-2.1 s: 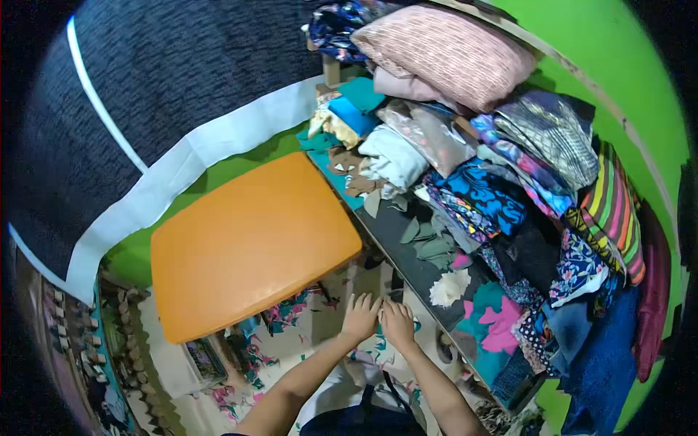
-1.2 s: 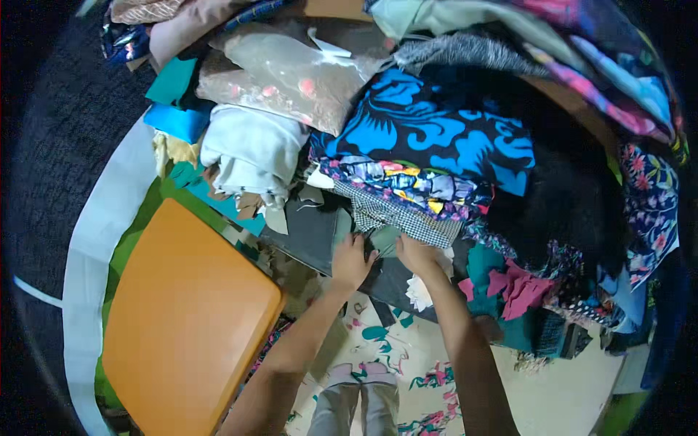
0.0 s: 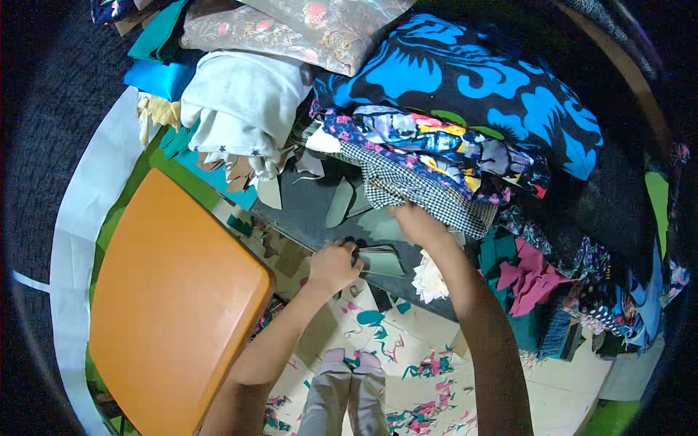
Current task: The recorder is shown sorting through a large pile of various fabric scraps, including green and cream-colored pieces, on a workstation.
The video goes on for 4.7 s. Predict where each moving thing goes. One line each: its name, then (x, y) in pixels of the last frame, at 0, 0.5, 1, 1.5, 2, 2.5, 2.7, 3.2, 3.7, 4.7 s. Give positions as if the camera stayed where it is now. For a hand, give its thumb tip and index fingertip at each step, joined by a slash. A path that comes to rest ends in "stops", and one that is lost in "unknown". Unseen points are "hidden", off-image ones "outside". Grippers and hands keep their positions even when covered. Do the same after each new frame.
thick stack of green fabric cutouts: (380, 262) (366, 256) (379, 253) (380, 257) (362, 253) (370, 264) (369, 253) (382, 255) (375, 244) (377, 245)
green half-round fabric piece: hidden hidden hidden hidden hidden (394, 234) (394, 234) (399, 233) (381, 235) hidden
left hand: (359, 262)/(351, 248) (342, 246)/(343, 238) (356, 257)/(353, 240) (359, 262)/(356, 243) (349, 251)/(342, 235) (358, 273)/(354, 247) (359, 270)/(360, 238) (360, 262)/(357, 246) (348, 234)/(348, 228) (359, 250)/(365, 227)
right hand: (402, 212)/(390, 200) (380, 249)/(367, 233) (399, 231)/(392, 207) (400, 231)/(395, 213) (381, 254)/(364, 233) (383, 272)/(380, 251) (381, 269)/(373, 243) (415, 242)/(416, 219) (396, 234)/(390, 219) (391, 257)/(390, 230)

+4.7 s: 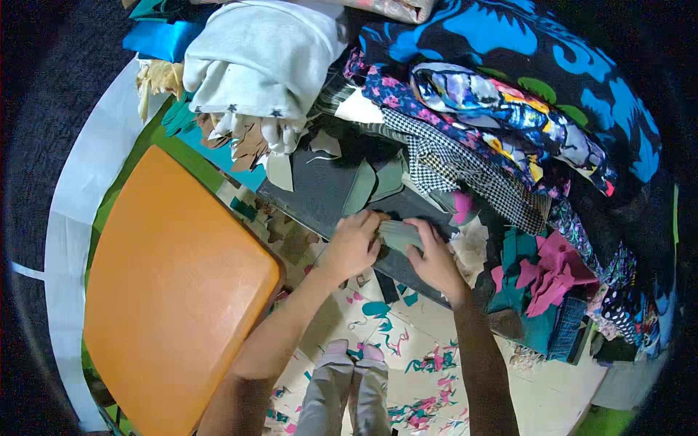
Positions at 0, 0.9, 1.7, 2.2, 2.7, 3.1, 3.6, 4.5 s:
green half-round fabric piece: (360, 187) (360, 187) (360, 187) (360, 187) (358, 162) (393, 207) hidden hidden
green half-round fabric piece: (387, 180) (387, 180) (387, 180) (387, 180) (387, 180) (387, 180) (387, 180) (374, 171)
left hand: (378, 240)/(386, 215) (378, 246)/(389, 226) (371, 232)/(370, 221) (364, 234)/(364, 221) (353, 187)/(347, 185) (359, 203)/(354, 193) (373, 229)/(375, 219) (359, 186)/(358, 177)
right hand: (412, 249)/(412, 220) (433, 200)/(437, 194) (422, 218)/(423, 202) (408, 220)/(408, 209) (403, 189)/(404, 178) (425, 196)/(420, 193) (417, 213)/(416, 198) (385, 170)/(386, 163)

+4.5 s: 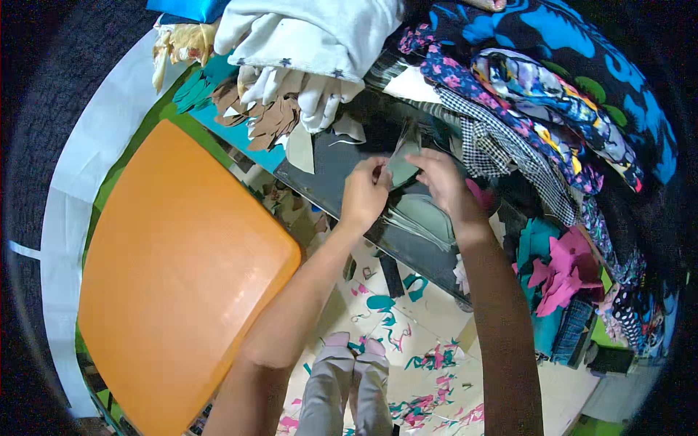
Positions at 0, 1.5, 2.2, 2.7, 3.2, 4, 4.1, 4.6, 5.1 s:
thick stack of green fabric cutouts: (422, 219) (424, 225) (399, 192) (387, 187) (381, 165) (390, 182) (392, 183) (391, 183) (380, 180)
left hand: (390, 173)/(388, 164) (404, 232)/(417, 203) (381, 183)/(365, 161) (379, 208)/(358, 176) (373, 189)/(351, 156) (378, 199)/(360, 156) (379, 198)/(362, 156) (377, 203)/(362, 164) (393, 148)/(383, 140)
right hand: (414, 160)/(413, 154) (430, 240)/(437, 199) (413, 193)/(419, 186) (401, 196)/(419, 172) (398, 184)/(407, 147) (391, 194)/(403, 164) (395, 189)/(404, 162) (419, 166)/(412, 159) (445, 141)/(450, 139)

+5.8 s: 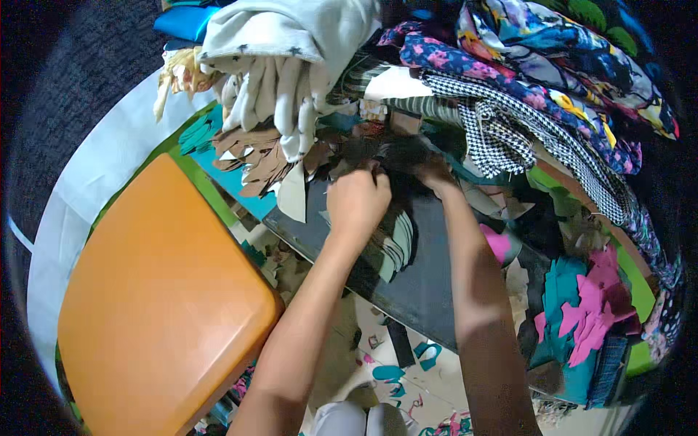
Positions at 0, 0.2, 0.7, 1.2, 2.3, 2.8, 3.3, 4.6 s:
small stack of green fabric cutouts: (401, 153) (416, 154) (461, 217) (493, 281) (435, 294) (442, 295) (449, 295) (463, 297)
green half-round fabric piece: hidden hidden hidden (434, 222) (434, 224) (463, 253) (455, 286) hidden
left hand: (387, 174)/(377, 185) (381, 174)/(373, 178) (415, 245)/(418, 226) (437, 308)/(464, 264) (411, 311)/(415, 291) (444, 274)/(432, 279) (428, 288)/(421, 286) (444, 276)/(442, 263)
right hand: (411, 162)/(429, 143) (428, 157)/(441, 144) (482, 223)/(475, 217) (512, 284)/(508, 260) (427, 236)/(432, 227) (443, 288)/(446, 267) (463, 286)/(463, 275) (497, 199)/(495, 184)

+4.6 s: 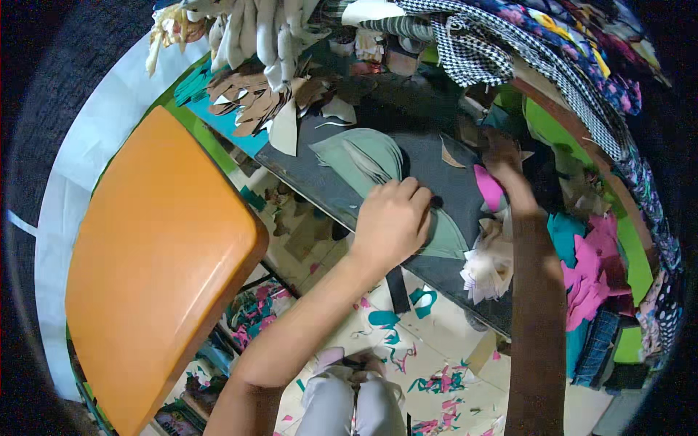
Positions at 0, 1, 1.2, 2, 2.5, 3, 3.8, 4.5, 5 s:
small stack of green fabric cutouts: (441, 237) (426, 233) (423, 230) (445, 232) stops
green half-round fabric piece: hidden hidden hidden hidden hidden hidden (492, 168) (438, 279) (435, 226)
left hand: (421, 214)/(419, 200) (409, 225)/(406, 204) (409, 243)/(415, 225) (326, 132)/(325, 128) (319, 136)/(317, 134) (342, 158)/(340, 147) (417, 224)/(422, 204) (421, 282)/(427, 265) (410, 232)/(401, 223)
right hand: (481, 146)/(480, 131) (441, 213)/(443, 206) (437, 219)/(441, 212) (360, 112)/(385, 75) (387, 103)/(395, 91) (491, 131)/(492, 113) (484, 174)/(489, 182) (466, 276)/(472, 234) (475, 216)/(476, 215)

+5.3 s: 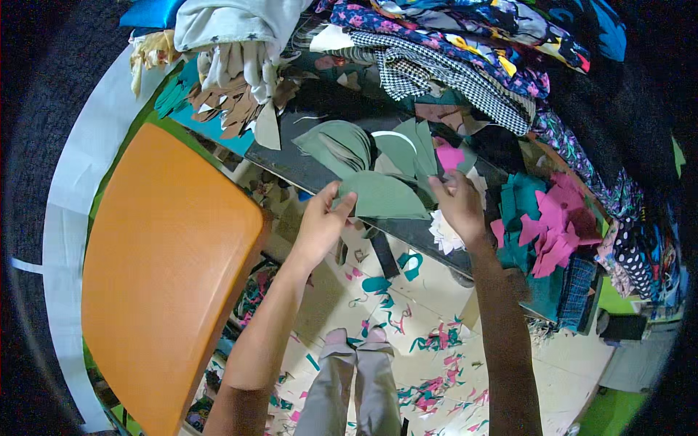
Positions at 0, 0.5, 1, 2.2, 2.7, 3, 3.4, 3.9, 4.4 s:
green half-round fabric piece: (381, 196) (411, 193) hidden hidden hidden hidden hidden hidden hidden
green half-round fabric piece: (401, 146) (401, 146) (401, 146) (401, 146) (401, 146) (401, 146) (401, 146) (404, 139) (405, 169)
thin white fabric strip: (398, 135) (398, 135) (398, 135) (447, 136) (476, 153) (468, 151) stops
left hand: (355, 193)/(357, 190) (390, 192)/(380, 185) (370, 194)/(367, 179) (384, 219)/(389, 201) (386, 208)/(388, 192) (377, 178)/(374, 160) (397, 220)/(392, 189) (399, 221)/(393, 189) (406, 179)/(398, 172)
right hand: (431, 182)/(444, 179) (468, 181)/(473, 165) (420, 188)/(408, 175) (449, 147)/(456, 142) (478, 163)/(482, 157) (426, 182)/(425, 160) (409, 196)/(403, 172) (415, 153)/(428, 143) (424, 171)/(421, 154)

